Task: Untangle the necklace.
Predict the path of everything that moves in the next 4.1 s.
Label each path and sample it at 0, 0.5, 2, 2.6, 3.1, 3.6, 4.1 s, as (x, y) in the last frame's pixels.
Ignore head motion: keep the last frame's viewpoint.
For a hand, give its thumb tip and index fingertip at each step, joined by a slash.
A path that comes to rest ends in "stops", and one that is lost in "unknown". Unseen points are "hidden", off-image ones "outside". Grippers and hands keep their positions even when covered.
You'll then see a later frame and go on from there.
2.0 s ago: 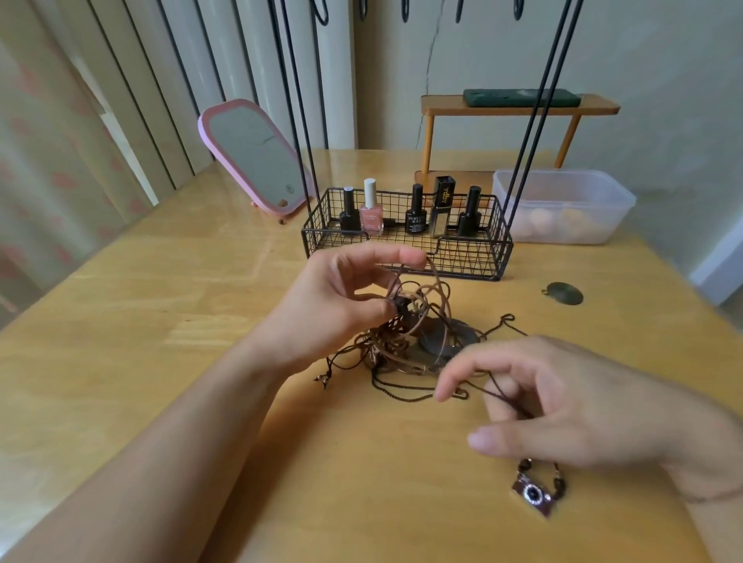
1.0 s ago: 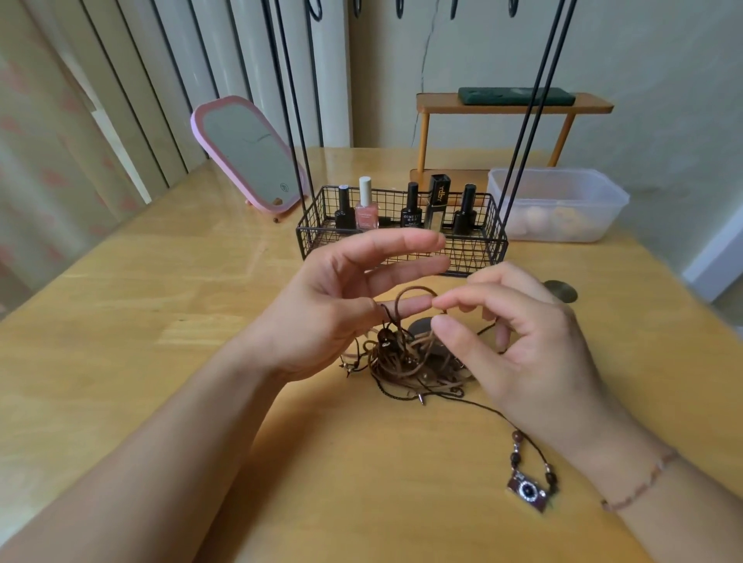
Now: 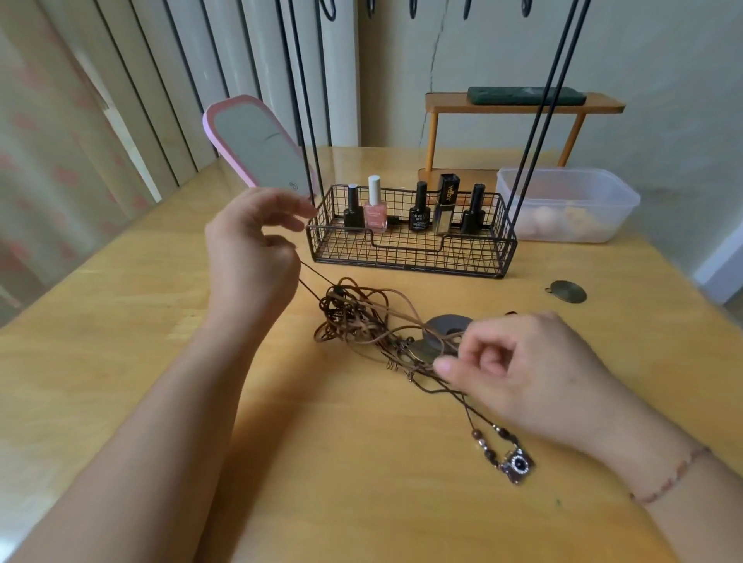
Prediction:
tangled bunch of cord necklaces with pendants: (383, 327) (365, 335) (414, 360) (417, 339) (411, 353) (412, 366) (408, 351)
left hand: (269, 251)/(310, 207) (228, 253)/(265, 204) (417, 332)/(447, 344) (416, 337)/(453, 285) (425, 336)/(449, 312) (421, 340)/(427, 341) (424, 306)/(422, 313)
right hand: (433, 368)/(472, 374) (492, 375)/(489, 388) (613, 213)/(648, 257) (556, 371)/(577, 412) (474, 402)/(493, 432) (458, 336)/(450, 322) (463, 327)/(439, 328)

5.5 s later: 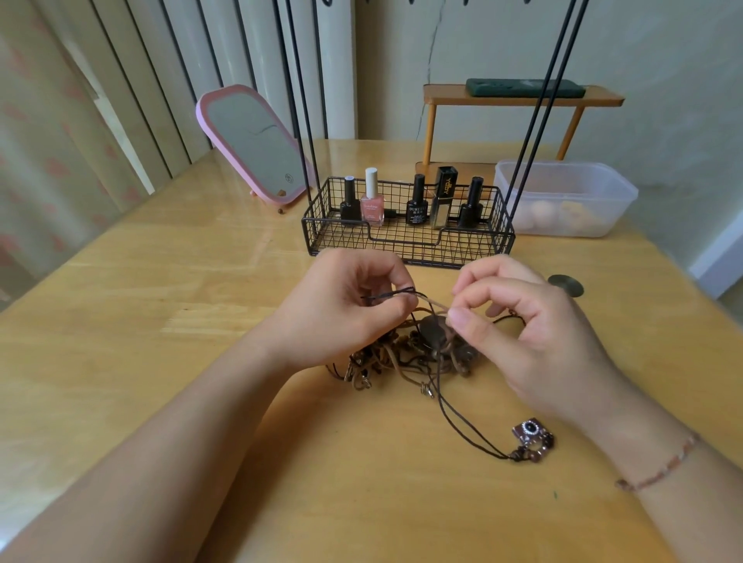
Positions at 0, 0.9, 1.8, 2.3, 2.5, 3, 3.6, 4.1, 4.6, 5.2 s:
tangled bunch of cord necklaces with pendants: (406, 346) (409, 348) (414, 348) (409, 343) (408, 343) (419, 344) (397, 314) (381, 311) (376, 312) (365, 323)
left hand: (416, 297)/(407, 305) (418, 292)/(421, 298) (420, 296)/(417, 302) (412, 295)/(405, 300) (414, 300)/(413, 299) (411, 317)/(410, 319) (372, 246)/(374, 273) (381, 241)/(363, 272) (372, 263)/(330, 260) (349, 281)/(338, 272)
right hand: (450, 310)/(442, 326) (441, 314)/(431, 341) (507, 265)/(473, 320) (569, 265)/(534, 259) (585, 253)/(556, 241) (631, 201)/(621, 202) (488, 301)/(501, 325) (481, 329)/(488, 323) (447, 373)/(444, 380) (476, 306)/(462, 322)

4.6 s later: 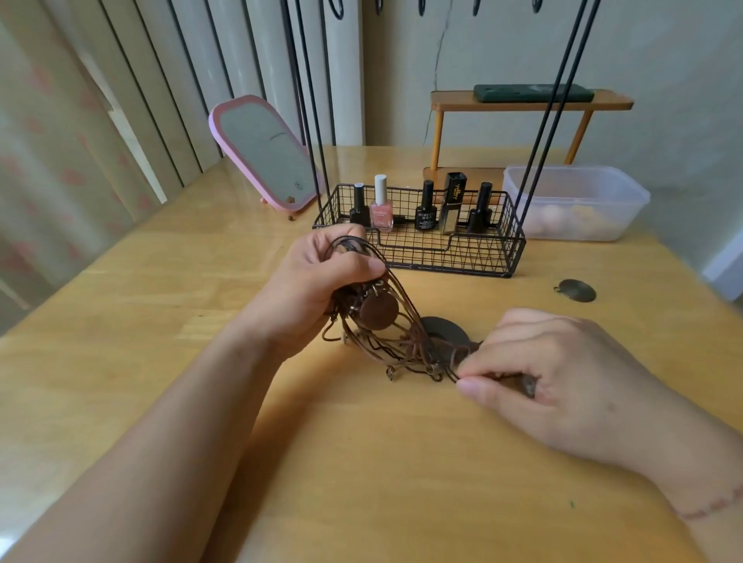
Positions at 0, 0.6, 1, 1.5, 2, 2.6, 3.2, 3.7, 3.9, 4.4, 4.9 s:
tangled bunch of cord necklaces with pendants: (389, 319) (378, 330) (394, 348) (362, 329) (346, 351) (403, 347) (296, 332) (279, 323) (285, 327) (293, 334) (344, 332)
left hand: (385, 270)/(342, 268) (362, 288)/(351, 280) (402, 318)/(365, 305) (340, 286)/(324, 282) (326, 322)/(333, 296) (437, 362)/(444, 272) (437, 371)/(420, 367) (432, 375)/(422, 343) (438, 379)/(422, 360) (415, 347)/(438, 347) (356, 221)/(371, 197)
right hand: (461, 380)/(457, 387) (490, 313)/(475, 329) (427, 338)/(423, 344) (666, 264)/(629, 316) (517, 362)/(546, 334) (496, 357)/(514, 330) (489, 345)/(491, 328) (494, 338)/(495, 319) (493, 336)/(494, 320) (499, 333)/(498, 315) (506, 319)/(508, 311)

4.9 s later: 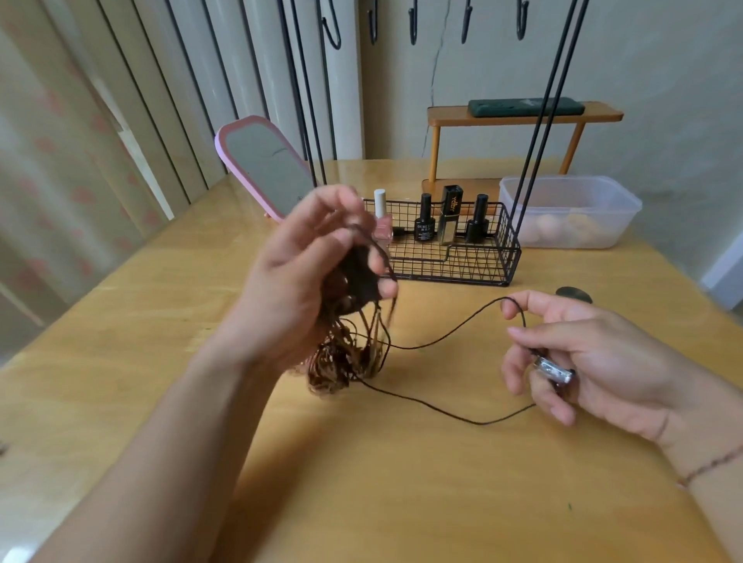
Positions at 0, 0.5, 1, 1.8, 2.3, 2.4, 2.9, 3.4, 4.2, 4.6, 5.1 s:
tangled bunch of cord necklaces with pendants: (346, 342) (349, 331) (382, 348) (401, 331) (422, 329) (423, 330) (458, 335) (421, 358) (399, 320) (396, 322) (396, 333)
left hand: (356, 237)/(369, 215) (223, 227)/(215, 198) (337, 295)/(330, 282) (404, 288)/(418, 295) (414, 336)/(443, 276) (409, 349)/(452, 282) (469, 349)/(468, 312) (431, 309)/(438, 320) (395, 326)/(410, 258) (384, 320)/(412, 253) (378, 320)/(410, 254)
right hand: (502, 327)/(503, 319) (548, 346)/(549, 366) (556, 340)/(566, 321) (539, 339)/(548, 327) (456, 328)/(471, 338) (442, 350)/(465, 346) (500, 296)/(511, 300) (553, 310)/(506, 257) (554, 275)/(554, 254) (597, 263)/(595, 252) (452, 350)/(442, 340)

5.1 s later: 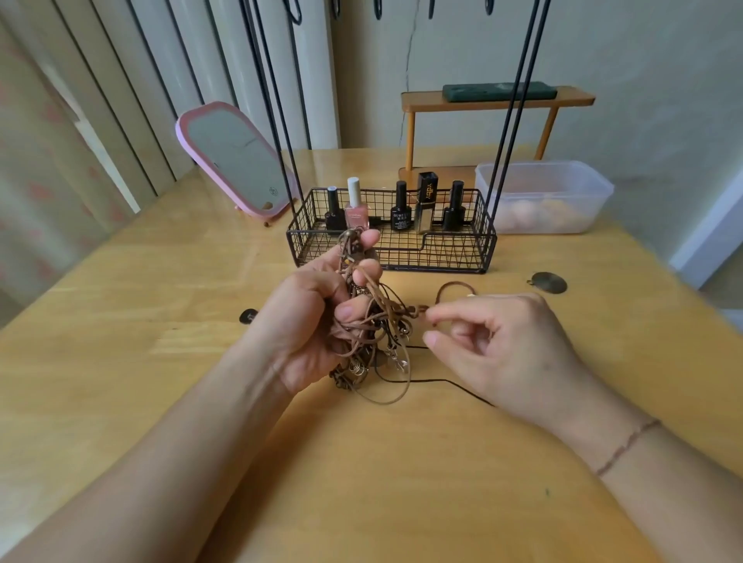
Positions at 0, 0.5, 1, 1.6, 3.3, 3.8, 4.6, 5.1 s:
tangled bunch of cord necklaces with pendants: (371, 325) (354, 332) (355, 344) (399, 353) (407, 329) (402, 317) (409, 341) (403, 344)
left hand: (352, 312)/(383, 243) (342, 293)/(379, 257) (349, 288)/(323, 293) (417, 354)/(418, 339) (409, 310)/(406, 311) (404, 293)/(407, 285) (421, 319)/(424, 308) (416, 321)/(416, 323)
right hand: (428, 341)/(418, 330) (452, 285)/(446, 312) (483, 265)/(477, 286) (465, 273)/(462, 294) (538, 232)/(531, 250) unknown

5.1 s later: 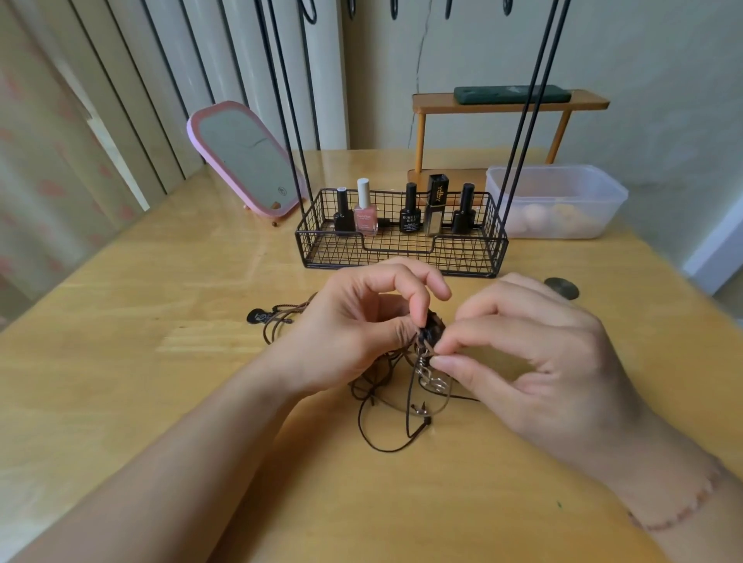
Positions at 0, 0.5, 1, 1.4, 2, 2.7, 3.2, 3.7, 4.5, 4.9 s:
tangled bunch of cord necklaces with pendants: (413, 348) (402, 344) (393, 363) (397, 359) (404, 346) (407, 355) (410, 344) (406, 344) (403, 346) (401, 348)
left hand: (427, 325)/(427, 327) (416, 322)/(428, 300) (424, 342)/(430, 342) (430, 328)/(433, 330) (428, 311)/(439, 299) (429, 315)/(422, 300) (424, 306)/(422, 285) (420, 296)/(414, 284) (428, 302)/(420, 288) (426, 303)/(421, 291)
right hand: (435, 350)/(441, 347) (487, 304)/(491, 304) (534, 258)/(535, 264) (471, 306)/(472, 341) (473, 296)/(468, 324) (456, 325)/(457, 320) (464, 342)/(449, 342) (452, 335)/(459, 316) (463, 328)/(458, 359) (449, 346)/(471, 345)

